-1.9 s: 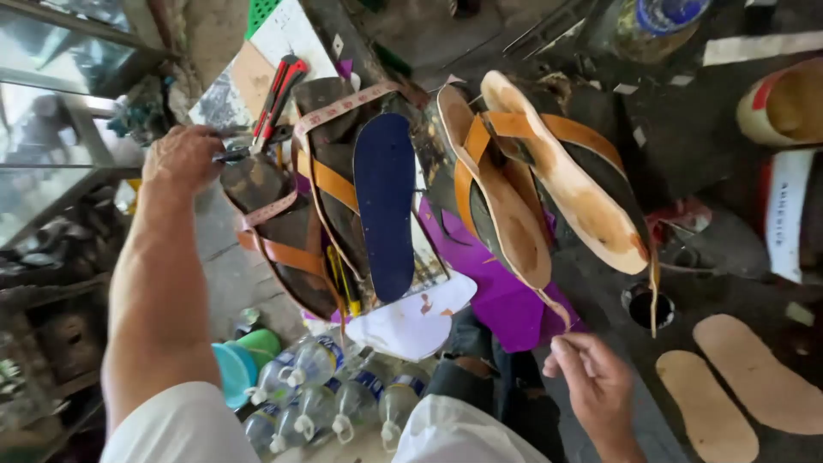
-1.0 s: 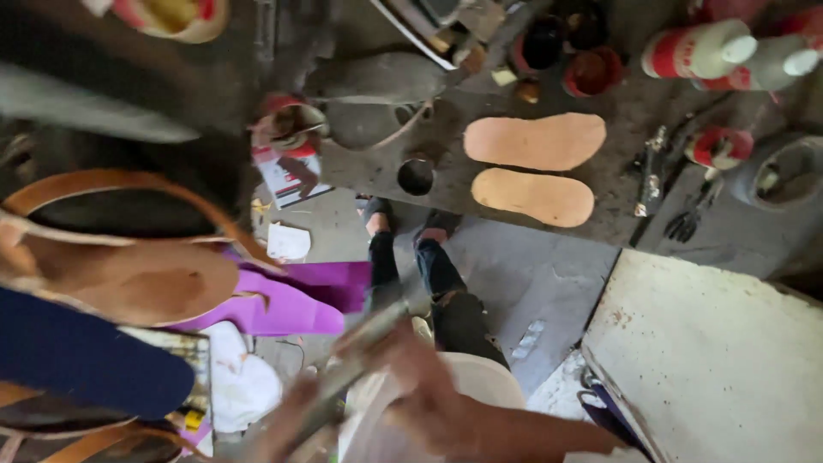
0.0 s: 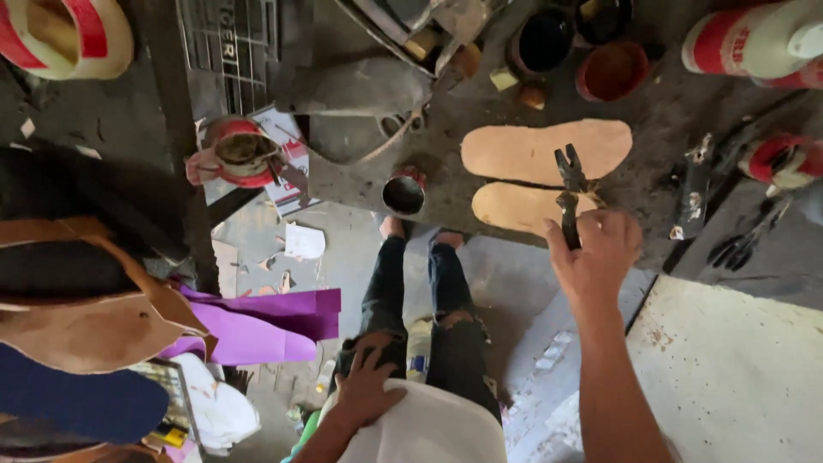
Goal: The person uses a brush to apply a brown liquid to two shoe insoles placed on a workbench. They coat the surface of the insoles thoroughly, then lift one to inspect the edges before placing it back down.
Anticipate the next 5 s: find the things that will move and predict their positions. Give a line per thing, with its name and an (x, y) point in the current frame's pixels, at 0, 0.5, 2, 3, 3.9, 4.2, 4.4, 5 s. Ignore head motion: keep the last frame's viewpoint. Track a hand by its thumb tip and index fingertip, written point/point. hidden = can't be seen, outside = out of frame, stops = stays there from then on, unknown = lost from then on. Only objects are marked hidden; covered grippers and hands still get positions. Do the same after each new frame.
metal pliers: (575, 195) (571, 161) (577, 166) (517, 123) (509, 174) (500, 173) (513, 171) (516, 168)
small brown sponge piece: (531, 96) (531, 96) (562, 104) (493, 73) stops
left hand: (402, 391)/(395, 366) (410, 393)/(395, 346) (409, 388)/(396, 344) (410, 385)/(398, 341) stops
right hand: (549, 220)/(576, 226) (560, 186)/(576, 205) (579, 193)/(578, 215) (499, 152)/(517, 152) (494, 201)/(507, 219) (486, 198)/(499, 215) (497, 196)/(507, 205) (502, 194)/(508, 200)

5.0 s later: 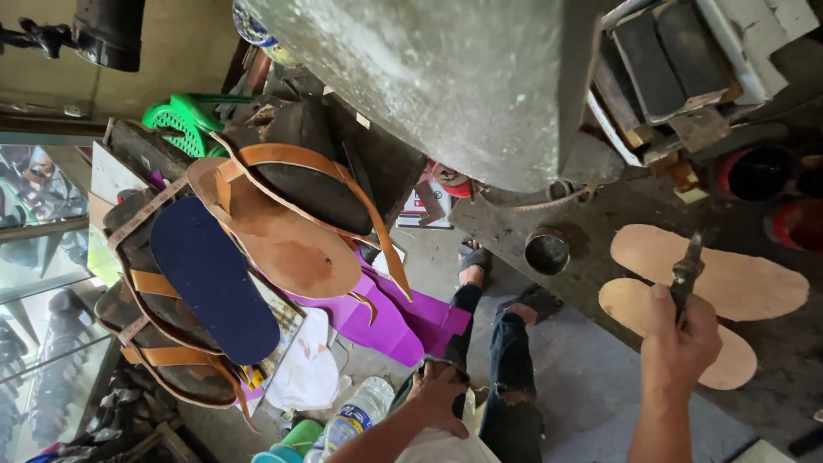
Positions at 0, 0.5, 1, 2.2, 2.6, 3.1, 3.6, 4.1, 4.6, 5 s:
metal pliers: (687, 273) (675, 297) (700, 318) (704, 239) (716, 310) (718, 328) (802, 335) outside outside outside
small yellow sponge applicator: (692, 194) (692, 194) (692, 194) (700, 193) (721, 248) (722, 266) (795, 262) hidden hidden hidden
left hand: (462, 438)/(470, 388) (464, 438)/(470, 392) (471, 432)/(479, 383) outside outside (464, 462)/(480, 456) (477, 457)/(487, 445) (472, 456)/(483, 445) stops
right hand: (663, 291)/(662, 299) (652, 315)/(652, 337) (674, 334)/(670, 351) (686, 252)/(689, 290) (728, 334)/(708, 361) (720, 355)/(723, 384) (794, 364)/(807, 362) outside outside outside

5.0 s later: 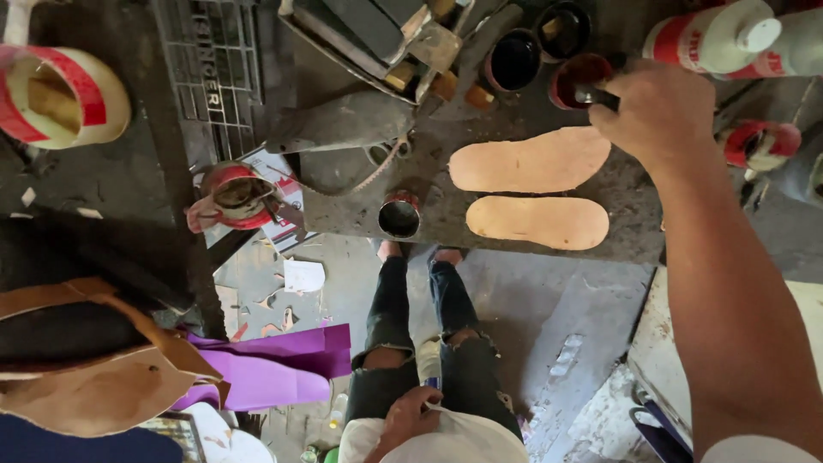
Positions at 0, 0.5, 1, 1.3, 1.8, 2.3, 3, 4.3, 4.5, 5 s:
metal pliers: (594, 95) (620, 99) (563, 201) (585, 195) (565, 189) (594, 177) (614, 181) (604, 219) (617, 203) (615, 197)
small yellow sponge applicator: hidden (584, 74) (541, 158) (581, 145) (554, 140) (592, 134) (613, 137) (593, 172) (607, 160) (607, 144)
left hand: (435, 413)/(441, 398) (434, 402)/(451, 384) (492, 228)/(496, 190) (484, 229)/(492, 187) stops
right hand: (599, 106)/(608, 91) (628, 111)/(635, 101) (565, 218)/(575, 221) (569, 215)/(580, 215) (560, 208)/(571, 209) (583, 196)/(590, 200) (605, 194)/(607, 201) (596, 234)/(604, 248) (608, 215)/(619, 225) (603, 214)/(610, 227)

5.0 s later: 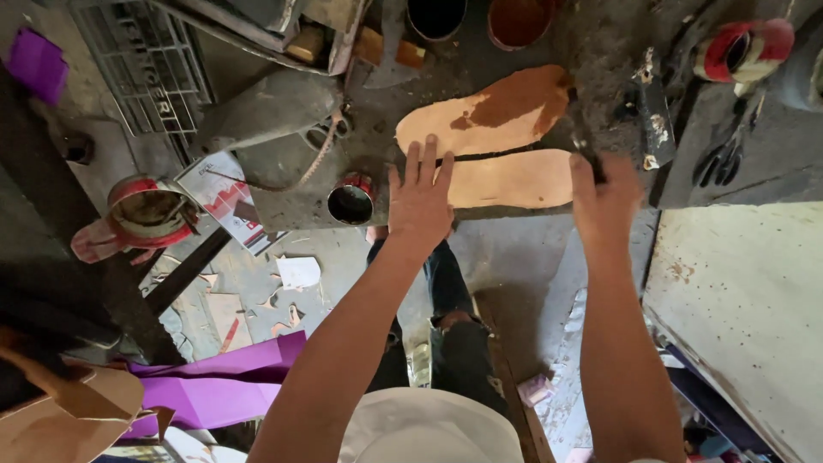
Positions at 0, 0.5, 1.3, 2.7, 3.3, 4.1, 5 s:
metal pliers: (584, 141) (568, 176) (514, 202) (481, 184) (495, 154) (453, 160) (494, 147)
small yellow sponge applicator: (566, 82) (548, 124) (493, 156) (459, 141) (479, 105) (428, 114) (482, 97)
right hand: (572, 163)/(584, 176) (562, 191)/(572, 202) (521, 221)/(531, 213) (486, 202)/(497, 198) (484, 182)/(496, 180) (455, 177)/(466, 176) (477, 176)/(488, 176)

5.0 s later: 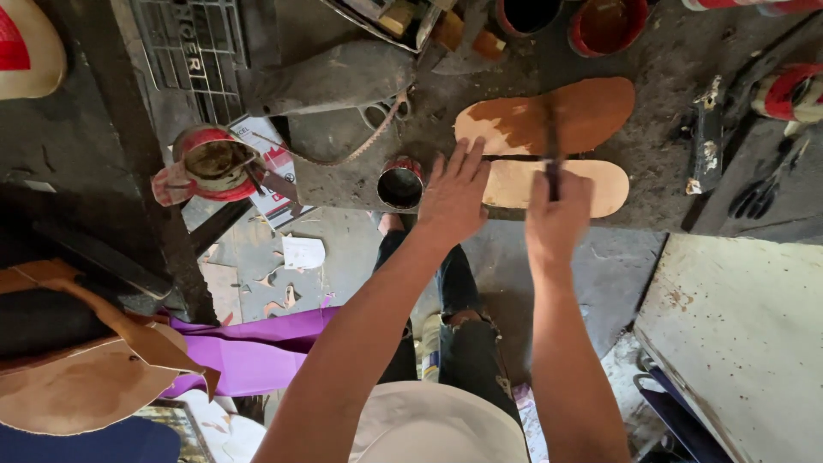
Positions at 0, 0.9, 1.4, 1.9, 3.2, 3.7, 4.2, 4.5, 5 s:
metal pliers: (553, 152) (504, 167) (511, 155) (498, 156) (504, 180) (496, 184) (510, 193) (521, 195) (552, 192)
larger leather insole: (545, 121) (546, 120) (546, 122) (544, 121) (566, 120) stops
small yellow sponge applicator: (550, 100) (481, 122) (499, 110) (476, 114) (477, 139) (471, 144) (493, 149) (515, 149) (544, 144)
left hand: (483, 211)/(486, 163) (487, 210)/(488, 164) (485, 216)/(489, 172) (484, 214)/(488, 172) (475, 217)/(474, 195) (471, 215)/(471, 194) (469, 212)/(469, 194) (470, 212)/(470, 195) (476, 218)/(477, 199)
right hand: (531, 178)/(540, 179) (505, 187)/(517, 183) (498, 177)/(506, 175) (491, 178)/(501, 176) (501, 204)/(512, 200) (497, 207)/(510, 201) (504, 214)/(516, 211) (507, 218)/(523, 216) (534, 219)/(549, 216)

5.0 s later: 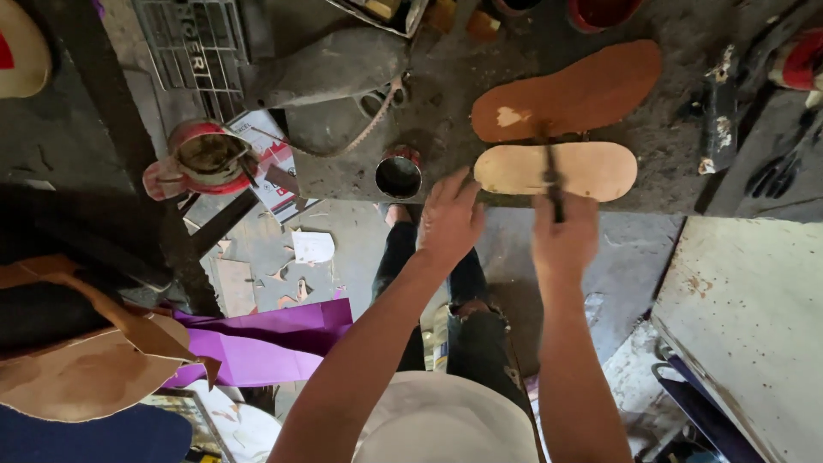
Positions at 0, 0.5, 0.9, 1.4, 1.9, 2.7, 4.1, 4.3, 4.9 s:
metal pliers: (553, 177) (546, 184) (565, 176) (545, 182) (529, 176) (525, 158) (601, 166) (636, 165) (577, 186)
small yellow sponge applicator: (544, 127) (531, 138) (562, 126) (536, 134) (511, 130) (512, 110) (582, 117) (632, 108) (570, 137)
left hand: (477, 206)/(477, 187) (455, 267)/(451, 250) (420, 332)/(405, 295) (418, 328)/(402, 294) (417, 325)/(401, 294) stops
right hand: (535, 206)/(551, 202) (541, 204)/(560, 194) (550, 202)/(563, 196) (528, 208)/(543, 196) (528, 200)/(542, 190) (515, 184)/(524, 184) (602, 184)/(612, 184) (622, 182)/(628, 189) (574, 204)/(582, 207)

